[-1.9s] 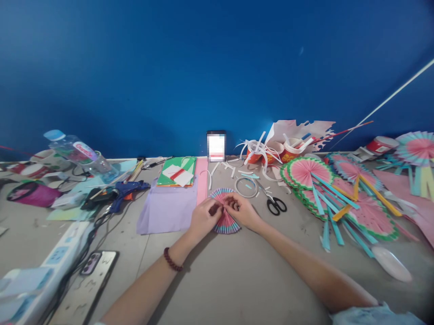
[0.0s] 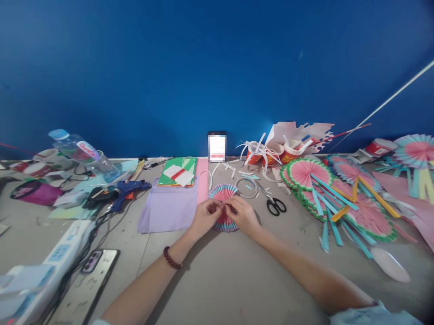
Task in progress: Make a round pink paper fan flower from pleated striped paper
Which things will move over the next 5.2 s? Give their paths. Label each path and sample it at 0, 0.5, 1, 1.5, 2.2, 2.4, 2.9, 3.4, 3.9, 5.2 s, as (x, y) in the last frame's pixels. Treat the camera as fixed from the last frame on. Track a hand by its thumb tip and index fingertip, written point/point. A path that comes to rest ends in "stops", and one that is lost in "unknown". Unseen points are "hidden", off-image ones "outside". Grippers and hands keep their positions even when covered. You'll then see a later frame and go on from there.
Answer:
left hand: (224, 207)/(223, 209) (221, 208)/(221, 210) (221, 207)/(221, 209) (220, 207)/(221, 209) (221, 208)/(222, 209) (221, 208)/(222, 209) (222, 208)/(223, 210) (221, 208)/(222, 209) (221, 207)/(222, 209) (212, 205)/(216, 208)
right hand: (227, 206)/(222, 207) (228, 208)/(225, 208) (224, 209)/(224, 210) (225, 207)/(224, 210) (224, 210)/(224, 211) (225, 208)/(224, 210) (229, 205)/(225, 209) (231, 204)/(227, 206) (233, 198)/(231, 201) (229, 205)/(229, 210)

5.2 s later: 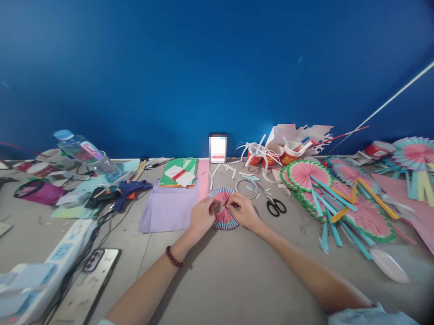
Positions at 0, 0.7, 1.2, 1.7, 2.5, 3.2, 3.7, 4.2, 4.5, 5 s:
pink and blue pleated paper fan: (224, 209) (224, 207) (224, 206) (225, 200) (226, 204) (213, 193) (210, 199) (217, 207) (221, 212) (220, 213)
left hand: (213, 205)/(217, 208) (212, 206)/(217, 205) (227, 219)/(228, 211) (219, 212)/(225, 201) (225, 205)/(227, 203) (214, 196)/(211, 192) (212, 193)/(213, 196) (218, 200)/(216, 207) (221, 205)/(216, 214) (221, 206)/(215, 215)
right hand: (230, 206)/(229, 210) (231, 203)/(226, 206) (235, 200)/(229, 196) (233, 199)/(231, 200) (237, 195)/(234, 196) (228, 204)/(228, 198) (228, 202)/(224, 203) (234, 198)/(229, 199) (234, 199)/(228, 192) (233, 198)/(232, 200)

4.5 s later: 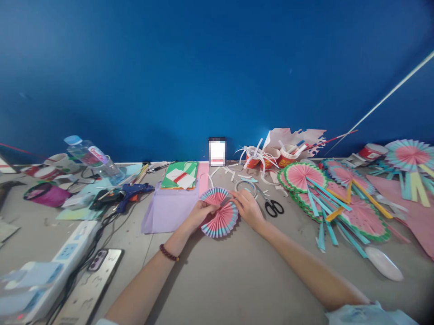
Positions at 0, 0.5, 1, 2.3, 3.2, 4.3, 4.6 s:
pink and blue pleated paper fan: (220, 212) (219, 213) (217, 207) (214, 205) (211, 203) (217, 208) (218, 209)
left hand: (220, 206)/(215, 214) (220, 206)/(215, 216) (218, 199)/(215, 209) (215, 198)/(213, 204) (213, 195)/(210, 203) (220, 203)/(218, 201) (220, 204)/(218, 202)
right hand: (233, 200)/(227, 193) (232, 199)/(230, 201) (232, 197)/(232, 199) (232, 200)/(230, 198) (231, 205)/(226, 206) (230, 200)/(232, 199) (231, 199)/(233, 200)

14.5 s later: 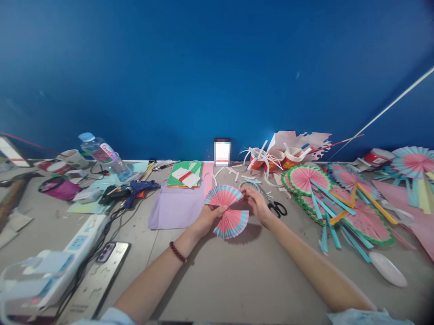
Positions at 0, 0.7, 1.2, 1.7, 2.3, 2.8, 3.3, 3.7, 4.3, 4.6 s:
thin white tape roll: (250, 187) (251, 183) (247, 189) (246, 189) (242, 190) (241, 194) (241, 197) (242, 200) (245, 198) (246, 201)
left hand: (228, 207)/(227, 210) (229, 213)/(229, 216) (219, 202)/(223, 203) (219, 200)/(225, 201) (220, 199)/(226, 198) (229, 206)/(226, 203) (223, 201)/(225, 200) (226, 204)/(228, 204) (222, 201)/(223, 206) (220, 200)/(223, 208)
right hand: (245, 191)/(241, 192) (250, 189)/(250, 190) (249, 187)/(245, 179) (245, 190)/(242, 183) (238, 199)/(235, 185) (234, 212)/(232, 190) (239, 201)/(235, 192) (237, 202)/(233, 198) (239, 199)/(237, 199) (236, 201)/(236, 203)

